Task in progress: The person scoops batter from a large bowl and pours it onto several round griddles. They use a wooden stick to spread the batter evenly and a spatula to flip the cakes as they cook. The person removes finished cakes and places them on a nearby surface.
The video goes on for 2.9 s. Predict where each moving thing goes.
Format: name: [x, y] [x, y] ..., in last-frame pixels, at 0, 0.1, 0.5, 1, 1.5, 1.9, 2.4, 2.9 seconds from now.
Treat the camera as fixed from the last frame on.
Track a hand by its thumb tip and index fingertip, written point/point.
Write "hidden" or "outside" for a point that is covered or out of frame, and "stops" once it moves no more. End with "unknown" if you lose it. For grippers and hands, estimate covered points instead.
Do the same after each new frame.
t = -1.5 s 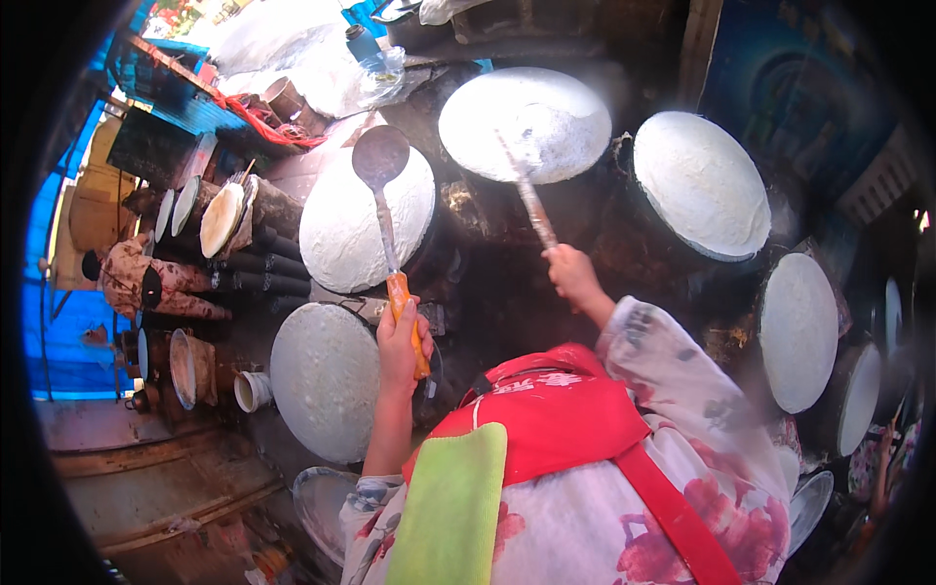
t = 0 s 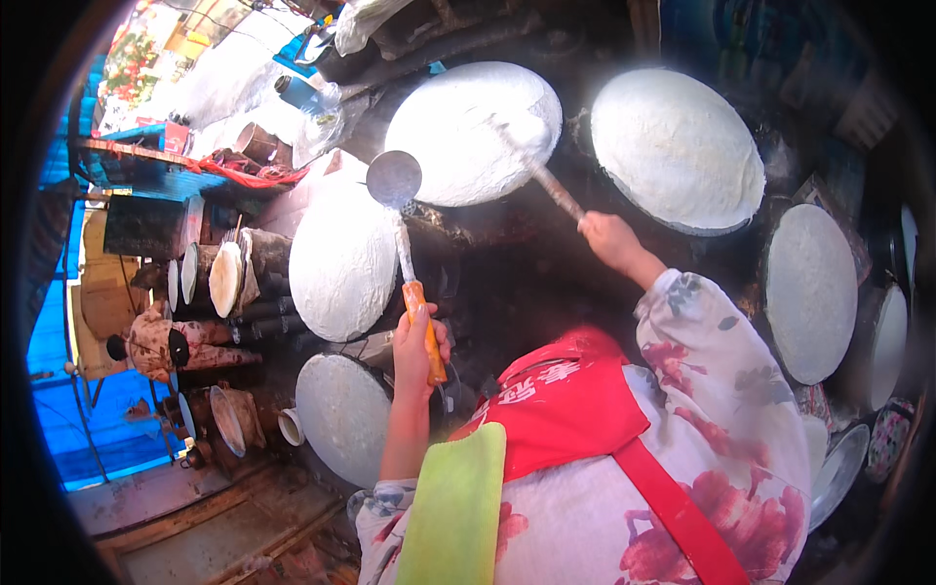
metal ladle with orange handle: [405, 262] [402, 272] [398, 262] [406, 252] [407, 241] [405, 220] [405, 206] [397, 200]
flat wooden batter-spreading stick: [541, 174] [535, 188] [543, 105] [533, 156] [535, 106] [510, 120] [489, 169] [461, 170]
left hand: [421, 307]/[433, 306] [419, 323]/[432, 323] [412, 312]/[426, 312] [413, 300]/[432, 302] [415, 285]/[430, 289] [416, 260]/[424, 265] [420, 238]/[422, 249] [416, 228]/[417, 239]
right hand: [582, 221]/[590, 231] [587, 238]/[595, 246] [564, 143]/[566, 150] [549, 193]/[558, 199] [566, 152]/[575, 161] [559, 157]/[560, 160] [518, 227]/[526, 230] [500, 206]/[506, 210]

